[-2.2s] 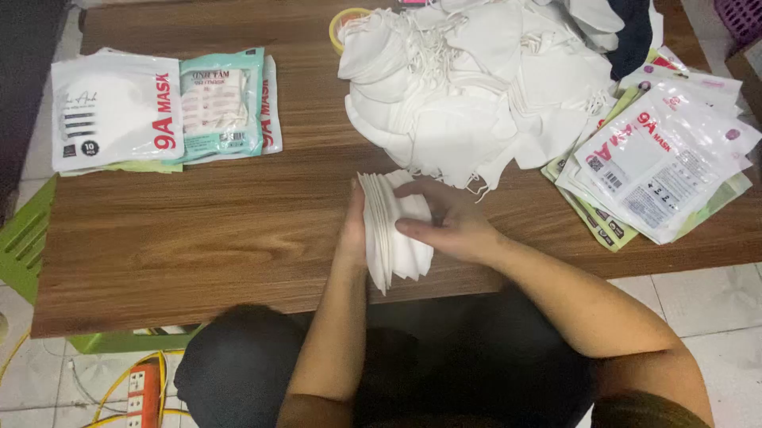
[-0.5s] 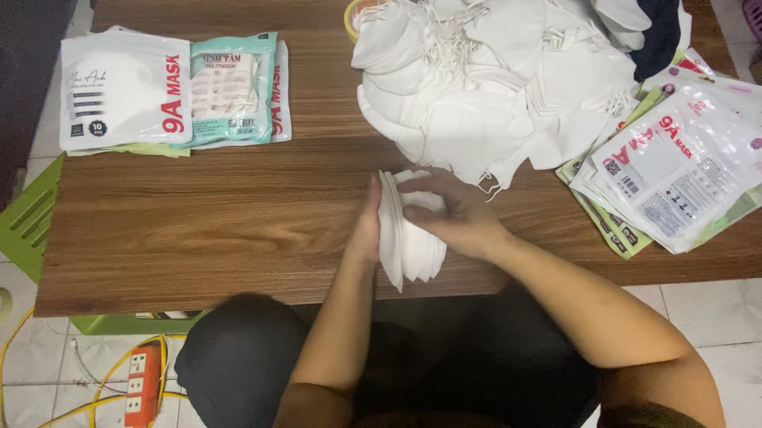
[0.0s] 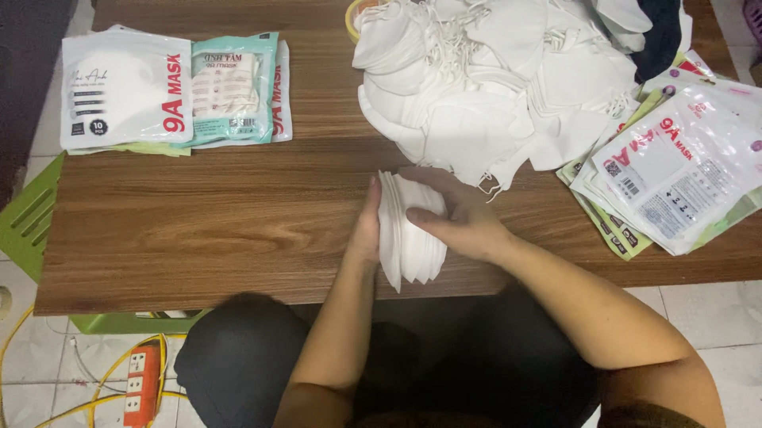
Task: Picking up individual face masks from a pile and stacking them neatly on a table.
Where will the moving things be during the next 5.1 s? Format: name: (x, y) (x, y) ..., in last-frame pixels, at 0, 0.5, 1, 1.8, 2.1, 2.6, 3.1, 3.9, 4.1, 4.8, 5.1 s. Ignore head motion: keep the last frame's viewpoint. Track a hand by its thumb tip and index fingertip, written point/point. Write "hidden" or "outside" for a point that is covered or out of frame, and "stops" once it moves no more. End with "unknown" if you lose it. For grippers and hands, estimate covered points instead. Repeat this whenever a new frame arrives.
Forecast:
thick stack of white masks: (410, 228) (410, 228) (410, 229) (412, 228) (418, 219) (468, 123) (373, 189) (330, 163) (303, 141) (301, 141) (269, 145)
clear 9A mask bag with red lettering: (675, 166) (675, 166) (675, 166) (675, 166) (675, 166) (675, 166) (675, 166) (675, 166) (675, 166) (705, 160) (697, 160)
white face mask: hidden hidden hidden hidden hidden (418, 192) (419, 189) (420, 186) (440, 186) hidden hidden
left hand: (372, 178)/(399, 177) (373, 175)/(409, 172) (373, 175)/(404, 172) (372, 177)/(413, 174) (381, 175)/(406, 176) (424, 192)/(429, 181) (360, 225)/(357, 201) (348, 199)/(346, 181) (326, 166)/(321, 162) (331, 161)/(318, 160) (304, 164)/(292, 166)
right hand: (406, 220)/(402, 179) (403, 228)/(403, 176) (410, 214)/(398, 190) (398, 226)/(399, 186) (428, 218)/(424, 145) (486, 136)/(514, 91) (392, 211)/(400, 179) (433, 195)/(422, 174) (452, 185)/(436, 170) (589, 163)/(600, 157) (594, 154)/(607, 154)

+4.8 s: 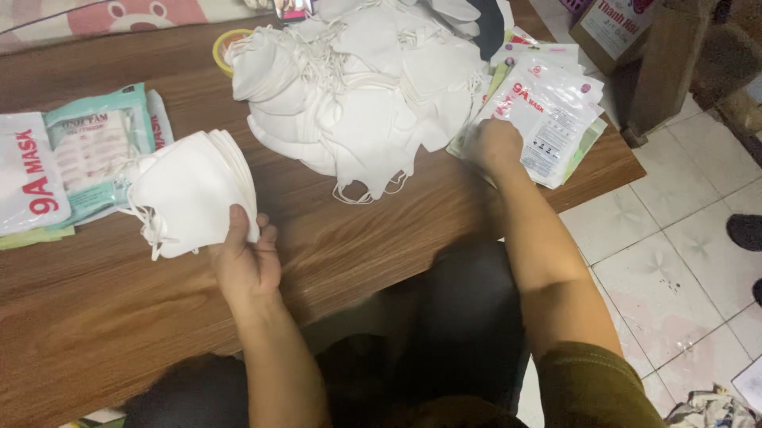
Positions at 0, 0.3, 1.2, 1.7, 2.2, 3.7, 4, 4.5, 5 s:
thick stack of white masks: (194, 193) (157, 206) outside (140, 273) (217, 236) (374, 154) (372, 155) (329, 206) (315, 223)
clear 9A mask bag with red lettering: (545, 121) (541, 122) (257, 280) (273, 299) (273, 299) (266, 258) (264, 258) (258, 260) (258, 263)
left hand: (232, 205)/(218, 206) (202, 215)/(191, 220) (45, 360)/(40, 364) (181, 270)/(179, 267) (254, 267)/(258, 261) (351, 251)/(308, 232) (319, 248)/(307, 230) (313, 244)/(297, 230) (295, 237)/(289, 228)
right hand: (473, 144)/(480, 137) (474, 136)/(484, 133) (203, 235)/(207, 209) unknown

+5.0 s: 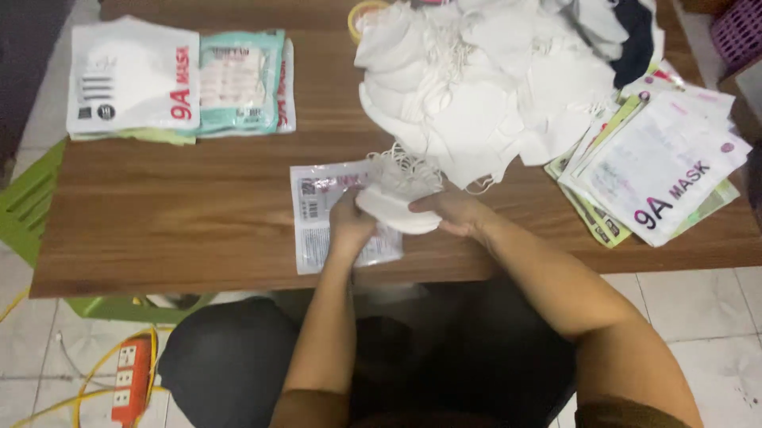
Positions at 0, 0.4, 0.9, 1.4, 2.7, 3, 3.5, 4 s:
thick stack of white masks: (399, 199) (398, 207) (401, 218) hidden hidden hidden hidden hidden
clear 9A mask bag with red lettering: (339, 218) (339, 223) (336, 230) (374, 242) (239, 77) (230, 85) stops
left hand: (378, 205)/(372, 196) (357, 206)/(358, 198) (380, 211)/(373, 178) (443, 256)/(436, 221) (231, 195)/(180, 192) (254, 182)/(217, 170) (384, 178)/(380, 163) (412, 183)/(405, 167)
right hand: (408, 211)/(414, 176) (404, 219)/(405, 190) (386, 220)/(389, 202) (425, 191)/(418, 181) (272, 75)/(310, 62) (363, 136)/(365, 117) (473, 136)/(501, 105) (445, 177)/(439, 151)

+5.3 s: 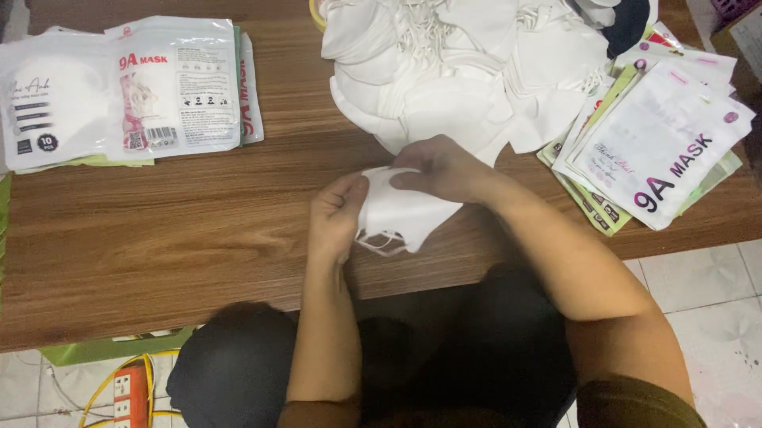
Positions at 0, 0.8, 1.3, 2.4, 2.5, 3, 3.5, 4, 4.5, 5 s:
small stack of white masks: (402, 210) (386, 198) (373, 196) (399, 215) (400, 216) (384, 201) (374, 195) (393, 207) (386, 200) (376, 196)
white face mask: hidden hidden (444, 130) (407, 209) (409, 211) hidden hidden hidden hidden hidden
white face mask: hidden hidden hidden hidden hidden (435, 122) (431, 150) (405, 203) hidden hidden
left hand: (360, 183)/(369, 175) (361, 181)/(366, 174) (344, 179)/(352, 174) (375, 187)/(375, 177) (370, 188)/(373, 180) (353, 181)/(356, 175) (347, 178)/(351, 171) (356, 181)/(366, 175) (361, 183)/(363, 175) (346, 180)/(348, 171)
right hand: (397, 183)/(393, 173) (410, 161)/(408, 154) (430, 142)/(427, 114) (388, 180)/(391, 173) (392, 179)/(389, 174) (435, 125)/(429, 98) (440, 122)/(432, 114) (392, 178)/(392, 175) (418, 140)/(412, 124) (441, 133)/(432, 116)

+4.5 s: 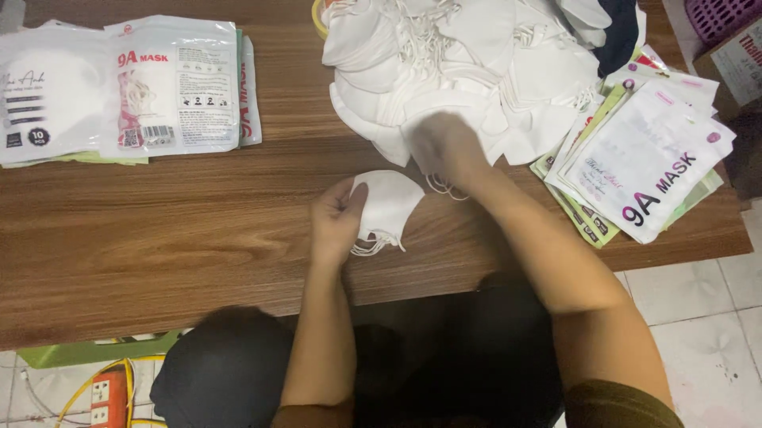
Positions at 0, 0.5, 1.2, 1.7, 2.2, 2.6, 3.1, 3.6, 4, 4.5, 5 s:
small stack of white masks: (386, 206) (376, 202) (383, 211) (383, 206) (378, 206) (389, 210) (339, 178) (308, 148) (294, 146) (277, 148) (378, 200)
white face mask: hidden (433, 147) (392, 207) hidden hidden hidden hidden hidden hidden hidden hidden
white face mask: hidden hidden hidden hidden (432, 134) (396, 206) hidden hidden hidden hidden hidden
small bundle of white masks: (358, 36) (358, 36) (358, 36) (358, 36) (358, 36) (358, 36) (358, 36) (353, 29) (358, 25) (443, 149) (438, 141)
left hand: (362, 189)/(364, 181) (347, 185)/(349, 176) (348, 184)/(356, 176) (355, 188)/(357, 177) (349, 187)/(349, 178) (352, 184)/(357, 177) (298, 177)/(298, 171) (278, 177)/(267, 158) (271, 180)/(267, 163) (269, 180)/(254, 167) (354, 195)/(358, 181)
right hand: (418, 147)/(412, 131) (440, 142)/(433, 125) (378, 183)/(380, 177) (414, 133)/(413, 114) (438, 120)/(437, 106) (387, 190)/(383, 175) (398, 161)/(395, 146) (361, 62)/(351, 32) (404, 47)/(380, 26) (480, 142)/(461, 124) (472, 123)/(465, 107)

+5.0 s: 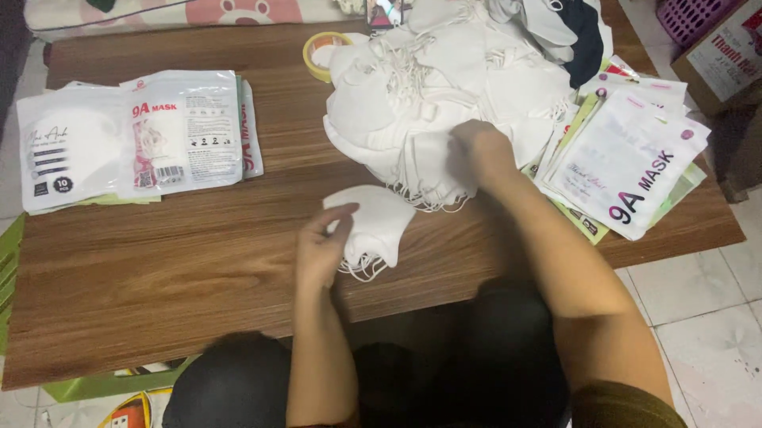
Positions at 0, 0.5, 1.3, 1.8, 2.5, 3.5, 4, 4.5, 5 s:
small stack of white masks: (373, 224) (381, 236) (386, 233) (388, 226) stops
white face mask: (438, 160) (400, 231) hidden hidden hidden hidden hidden hidden hidden
white face mask: hidden hidden hidden hidden (430, 166) (430, 169) (398, 224) hidden hidden
right hand: (457, 146)/(449, 132) (403, 211)/(397, 202) (448, 171)/(451, 143) (449, 160)/(448, 149) (447, 157)/(448, 155) (446, 150)/(445, 143) (403, 200)/(401, 195) (448, 159)/(446, 142) (457, 151)/(447, 138)

